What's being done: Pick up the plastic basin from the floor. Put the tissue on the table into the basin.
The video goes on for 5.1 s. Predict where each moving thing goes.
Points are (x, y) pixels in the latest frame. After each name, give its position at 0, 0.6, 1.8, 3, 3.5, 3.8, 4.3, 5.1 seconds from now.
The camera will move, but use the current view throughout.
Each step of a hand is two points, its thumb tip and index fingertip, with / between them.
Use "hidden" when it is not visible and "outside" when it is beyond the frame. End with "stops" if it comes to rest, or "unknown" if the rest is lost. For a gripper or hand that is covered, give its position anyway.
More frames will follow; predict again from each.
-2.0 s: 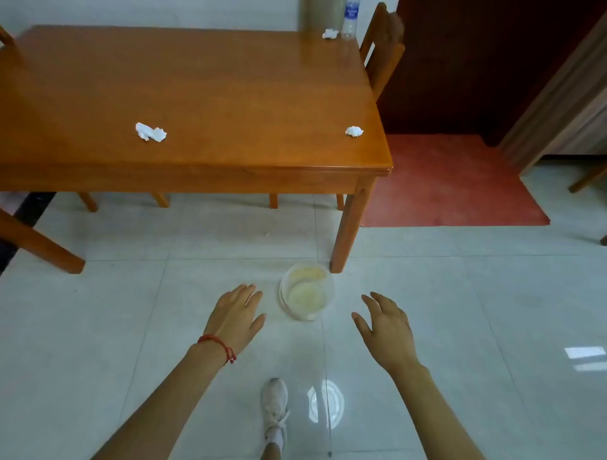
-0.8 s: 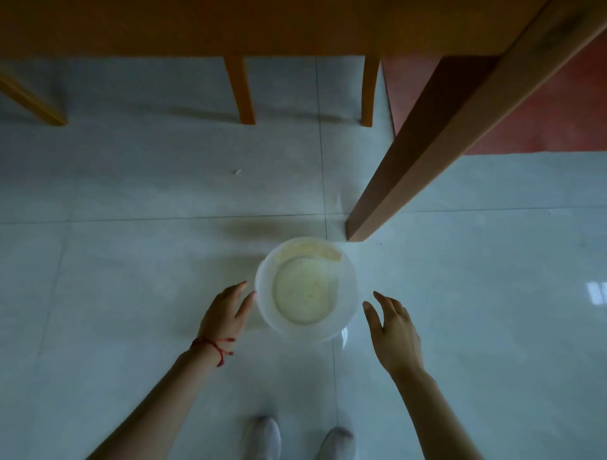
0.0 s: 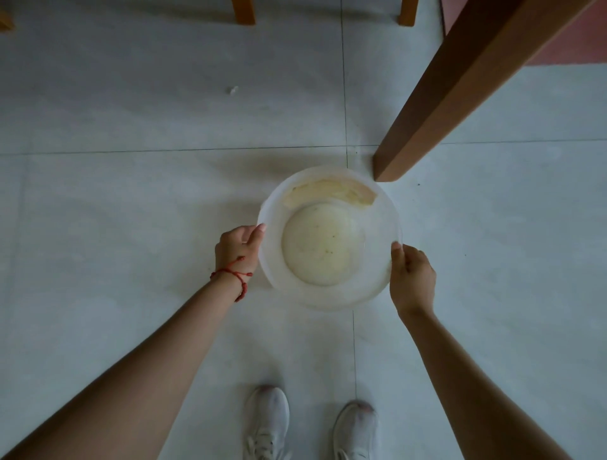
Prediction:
translucent plastic basin: (328, 238) (367, 314) hidden hidden hidden hidden hidden hidden
left hand: (265, 222)/(266, 236) (218, 284)/(217, 288) unknown
right hand: (398, 243)/(395, 268) (577, 328)/(531, 369) unknown

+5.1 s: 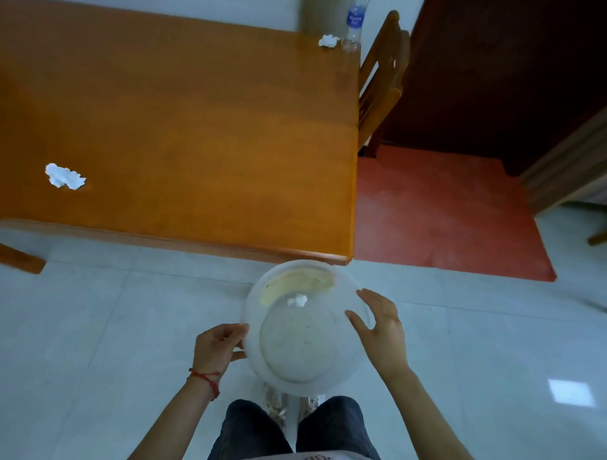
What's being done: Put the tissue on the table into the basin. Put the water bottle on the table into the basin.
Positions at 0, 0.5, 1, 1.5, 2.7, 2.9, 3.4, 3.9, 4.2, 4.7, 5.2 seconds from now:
translucent plastic basin: (306, 327) (352, 363) (486, 433) (538, 405) (505, 154) (501, 126) (471, 68) (452, 49) (447, 38) (429, 40) (418, 45)
left hand: (248, 325)/(250, 327) (296, 338)/(295, 343) (424, 385)/(414, 389) (479, 356)/(467, 361) (464, 141)/(456, 152) (462, 115)/(461, 122) (440, 62)/(441, 62) (422, 49)/(429, 46) (425, 44)/(431, 43) (417, 51)/(420, 51) (413, 55)/(415, 57)
right hand: (348, 312)/(356, 292) (423, 371)/(421, 360) outside/(564, 454) outside (552, 152)/(547, 149) (542, 123)/(538, 121) (503, 66)/(501, 62) (477, 42)/(474, 41) (463, 26)/(458, 26) (433, 23)/(427, 25) (415, 28)/(410, 30)

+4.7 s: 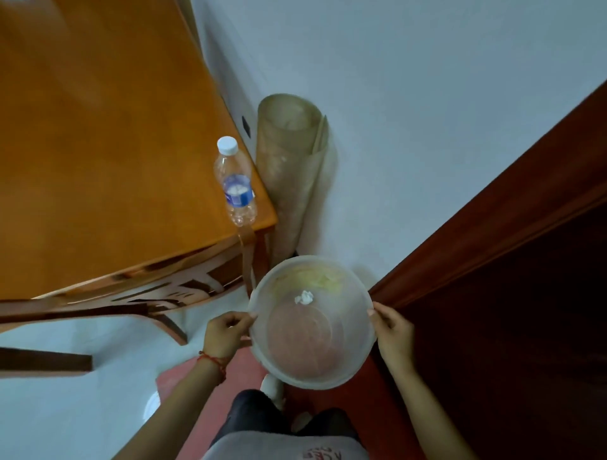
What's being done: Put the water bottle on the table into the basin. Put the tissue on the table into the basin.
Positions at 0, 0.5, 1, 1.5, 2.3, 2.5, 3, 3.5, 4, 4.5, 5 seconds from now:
translucent plastic basin: (312, 322) (305, 308) (299, 303) (289, 303) (284, 305) (284, 305) (287, 309) (290, 314) (283, 314) (278, 307) (279, 305)
clear water bottle with blue label: (236, 185) (236, 185) (236, 185) (236, 185) (238, 185) (252, 179) (301, 258) (285, 309) (278, 317) stops
left hand: (254, 312)/(256, 319) (249, 311)/(252, 316) (245, 326)/(252, 331) (235, 331)/(244, 336) (230, 336)/(240, 337) (231, 336)/(240, 338) (235, 339)/(242, 341) (238, 343)/(246, 345) (232, 348)/(240, 349) (228, 345)/(235, 343) (227, 345)/(233, 340)
right hand: (369, 310)/(370, 302) (355, 286)/(354, 280) (339, 270)/(336, 264) (322, 255)/(321, 244) (226, 176)/(233, 146) (246, 168)/(255, 143) (299, 221)/(298, 211) (275, 289)/(272, 266) (266, 201)/(269, 189) (237, 193)/(235, 175) (247, 201)/(241, 190)

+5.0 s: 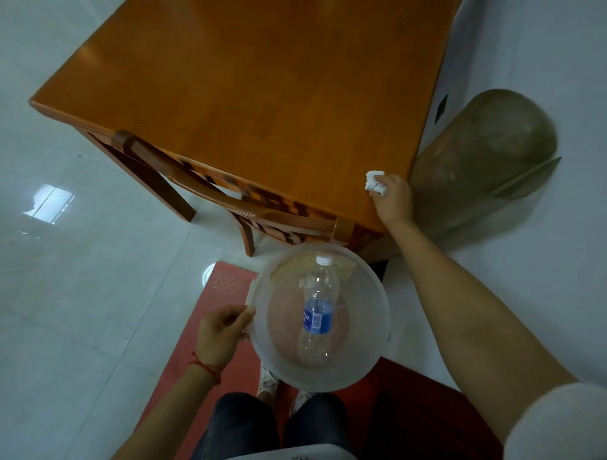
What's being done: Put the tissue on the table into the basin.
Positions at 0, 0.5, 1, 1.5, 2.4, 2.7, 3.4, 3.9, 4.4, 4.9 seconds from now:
translucent plastic basin: (319, 317) (318, 316) (315, 322) (286, 340) (77, 411) (28, 425) outside outside outside outside
crumpled white tissue: (376, 182) (386, 229) (320, 331) (212, 120) stops
left hand: (252, 307)/(257, 311) (252, 309)/(258, 310) (251, 320)/(254, 322) (217, 349)/(222, 359) outside outside outside outside outside outside
right hand: (373, 191)/(377, 176) (378, 233)/(388, 218) (318, 332)/(327, 302) (353, 315)/(361, 291) (128, 346)/(130, 331) (71, 350)/(76, 334) outside outside outside outside

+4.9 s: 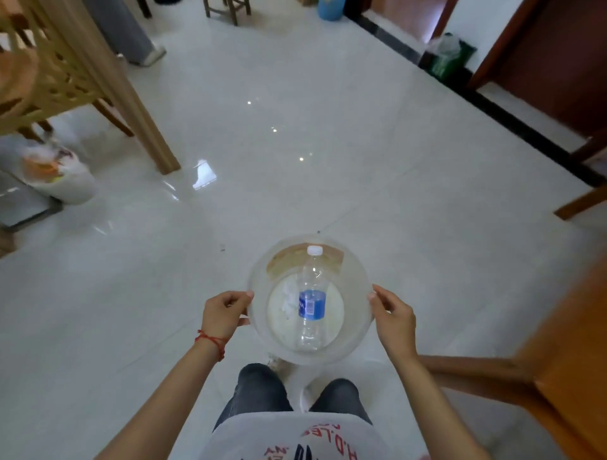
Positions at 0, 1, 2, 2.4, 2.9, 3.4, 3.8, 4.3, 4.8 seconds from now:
translucent plastic basin: (311, 299) (416, 247) (551, 145) (582, 130) outside outside outside outside outside
left hand: (251, 291)/(254, 298) (380, 210)/(377, 218) (519, 117)/(519, 121) (553, 103)/(552, 105) (599, 101)/(599, 102) outside outside outside outside
right hand: (373, 293)/(372, 283) (470, 277)/(473, 275) (597, 171)/(598, 174) outside outside outside outside outside outside

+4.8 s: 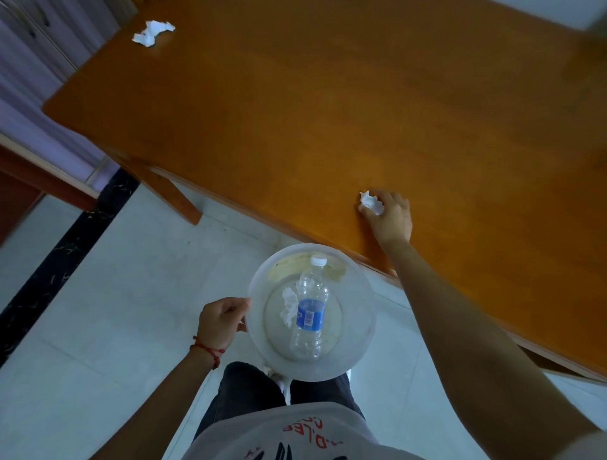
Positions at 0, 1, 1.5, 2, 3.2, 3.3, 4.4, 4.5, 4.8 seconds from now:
translucent plastic basin: (311, 312) (308, 312) (274, 316) (208, 347) outside outside outside outside outside
long crumpled white tissue: (372, 203) (258, 353) stops
left hand: (248, 300)/(253, 308) (245, 306)/(252, 317) (209, 332)/(215, 335) (144, 393)/(152, 395) outside outside outside outside outside
right hand: (363, 204)/(375, 191) (316, 297)/(322, 274) (329, 286)/(331, 274) (256, 295)/(252, 288) (4, 239)/(11, 233) outside outside outside outside

